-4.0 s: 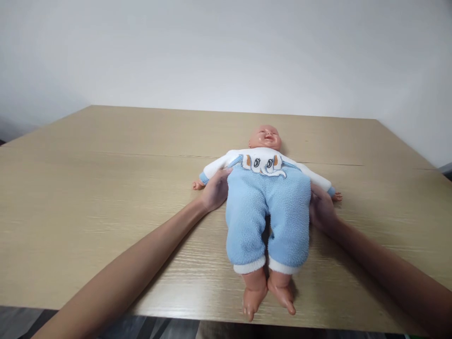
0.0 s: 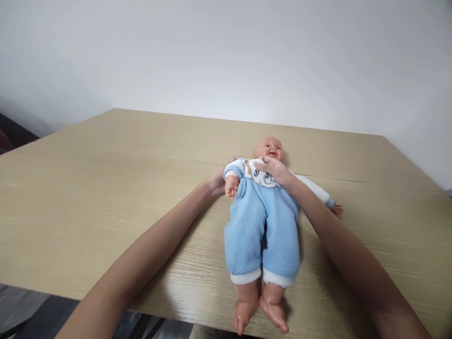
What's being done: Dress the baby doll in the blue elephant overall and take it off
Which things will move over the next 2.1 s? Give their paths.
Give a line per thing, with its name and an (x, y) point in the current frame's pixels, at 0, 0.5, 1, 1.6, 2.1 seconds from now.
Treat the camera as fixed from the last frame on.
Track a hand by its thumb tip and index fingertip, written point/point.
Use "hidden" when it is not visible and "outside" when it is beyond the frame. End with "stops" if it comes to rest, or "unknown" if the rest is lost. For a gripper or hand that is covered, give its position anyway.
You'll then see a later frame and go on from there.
right hand: (249, 167)/(259, 167) (257, 164)/(265, 165) (256, 162)/(265, 165) (258, 178)/(269, 172) (270, 180)/(278, 167)

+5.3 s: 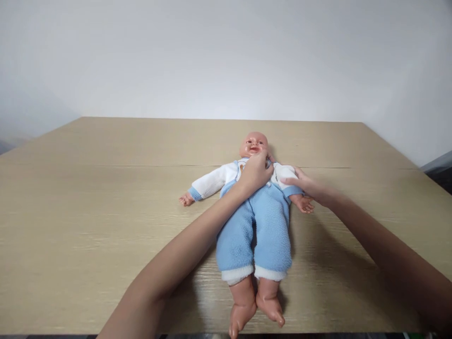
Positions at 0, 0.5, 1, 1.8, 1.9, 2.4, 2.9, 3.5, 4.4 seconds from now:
baby doll in white top: (256, 199) (256, 199) (256, 200) (255, 197) (255, 197) (255, 197) (254, 196) (256, 198) (242, 191)
blue elephant overall: (255, 216) (254, 214) (254, 213) (255, 211) (255, 211) (255, 211) (255, 211) (254, 212) (240, 213)
left hand: (269, 165)/(273, 162) (274, 164)/(273, 165) (263, 167)/(259, 162) (225, 181)/(224, 190) (226, 183)/(225, 190) (223, 177)/(222, 182) (226, 174)/(224, 174) (289, 184)/(291, 172) (234, 140)/(240, 143)
right hand: (279, 177)/(280, 170) (310, 189)/(312, 180) (297, 197)/(295, 180) (280, 181)/(280, 189) (280, 182)/(281, 189) (280, 182)/(283, 187) (299, 191)/(303, 175) (302, 188)/(313, 171) (261, 176)/(257, 179)

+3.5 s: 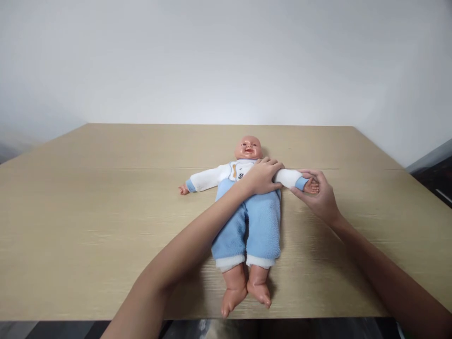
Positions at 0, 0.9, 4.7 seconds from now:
baby doll in white top: (250, 197) (236, 191) (231, 188)
blue elephant overall: (248, 210) (234, 210) (227, 205)
left hand: (281, 184)/(283, 173) (228, 144)/(235, 146) (229, 140)/(238, 141)
right hand: (292, 187)/(302, 171) (253, 176)/(250, 179) (271, 204)/(270, 203)

